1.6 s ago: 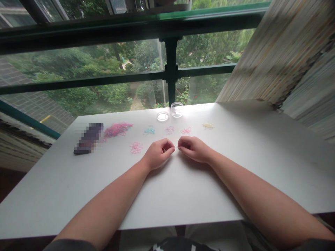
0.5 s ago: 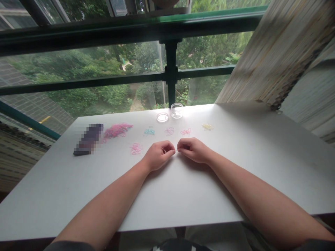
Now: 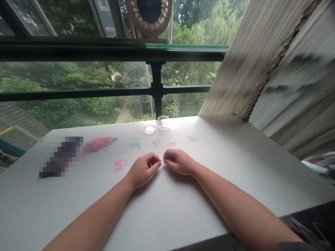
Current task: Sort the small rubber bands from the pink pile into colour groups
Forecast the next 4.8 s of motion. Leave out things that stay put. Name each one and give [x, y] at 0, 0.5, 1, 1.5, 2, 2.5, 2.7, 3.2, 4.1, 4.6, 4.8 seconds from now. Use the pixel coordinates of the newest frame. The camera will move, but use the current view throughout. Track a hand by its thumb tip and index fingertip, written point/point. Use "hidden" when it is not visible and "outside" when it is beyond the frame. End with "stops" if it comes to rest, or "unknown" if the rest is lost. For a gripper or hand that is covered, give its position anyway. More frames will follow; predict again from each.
small yellow rubber band: [163, 162] [191, 136] [197, 137] [197, 137] hidden hidden hidden hidden hidden hidden hidden
left hand: [160, 163]/[160, 165] [160, 164]/[160, 163] [160, 164]/[160, 164] [161, 165]/[160, 165] [161, 166]/[160, 165] [161, 166]/[161, 166] [160, 167]/[161, 168] [104, 152]/[106, 152] [110, 149]/[111, 148] [104, 148]/[106, 149] [101, 147]/[103, 147]
right hand: [167, 162]/[166, 164] [193, 137]/[191, 138] [200, 137]/[198, 138] [200, 137]/[196, 137] [204, 139]/[197, 133] [193, 136]/[191, 137] [174, 154]/[177, 158] [170, 158]/[174, 163] stops

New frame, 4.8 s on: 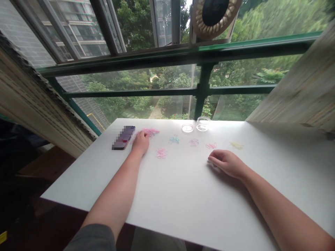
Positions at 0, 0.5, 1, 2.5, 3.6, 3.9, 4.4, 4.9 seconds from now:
small pink rubber band: hidden hidden [154, 134] [187, 163] [164, 154] [164, 154] hidden hidden
left hand: [147, 136]/[148, 136] [145, 134]/[146, 134] [154, 134]/[154, 134] [182, 162]/[185, 162] [163, 157]/[165, 154] [163, 156]/[165, 154] [156, 154]/[163, 150] [160, 151]/[164, 148]
right hand: [209, 159]/[211, 163] [210, 159]/[211, 163] [209, 159]/[210, 163] [194, 165]/[194, 167] [194, 167]/[194, 170] stops

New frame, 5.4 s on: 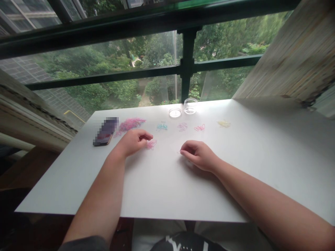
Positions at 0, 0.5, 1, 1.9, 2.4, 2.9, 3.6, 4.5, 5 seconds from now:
left hand: [146, 141]/[152, 139] [156, 141]/[157, 139] [155, 136]/[154, 133] [147, 150]/[147, 140] [144, 153]/[143, 154] [144, 153]/[143, 153] [146, 152]/[144, 154] [151, 146]/[150, 145] [151, 147]/[154, 141]

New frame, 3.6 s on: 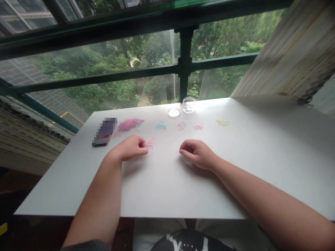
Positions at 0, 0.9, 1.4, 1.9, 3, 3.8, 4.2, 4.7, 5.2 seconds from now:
small pink rubber band: [178, 151] [178, 151] [178, 151] hidden [175, 152] [149, 138] [150, 141] hidden hidden
left hand: [146, 152]/[143, 154] [150, 145]/[150, 145] [150, 146]/[153, 141] [150, 146]/[151, 143] [170, 151]/[169, 147] [147, 139]/[147, 141] [149, 142]/[150, 143] [146, 135]/[148, 135] [148, 141]/[151, 138]

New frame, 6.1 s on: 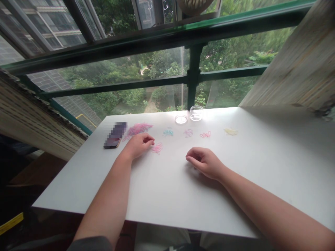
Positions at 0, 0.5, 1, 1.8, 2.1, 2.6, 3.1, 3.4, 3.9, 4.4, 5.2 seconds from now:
small pale rubber band: hidden hidden hidden hidden hidden [143, 129] [187, 149] [187, 151] [187, 154] stops
left hand: [154, 143]/[154, 142] [153, 142]/[155, 139] [139, 137]/[141, 131] [146, 135]/[144, 135] [144, 134]/[145, 135] [143, 130]/[143, 130] [184, 153]/[186, 152] [184, 152]/[185, 152] [186, 155]/[186, 152] [185, 155]/[185, 155] [183, 156]/[184, 157]
right hand: [189, 159]/[189, 162] [189, 158]/[189, 162] [189, 159]/[190, 163] [189, 159]/[190, 163] [189, 159]/[190, 163] [189, 158]/[189, 162] [189, 155]/[188, 152] [190, 154]/[189, 153] [190, 155]/[189, 156] [189, 156]/[189, 157] [190, 157]/[190, 158]

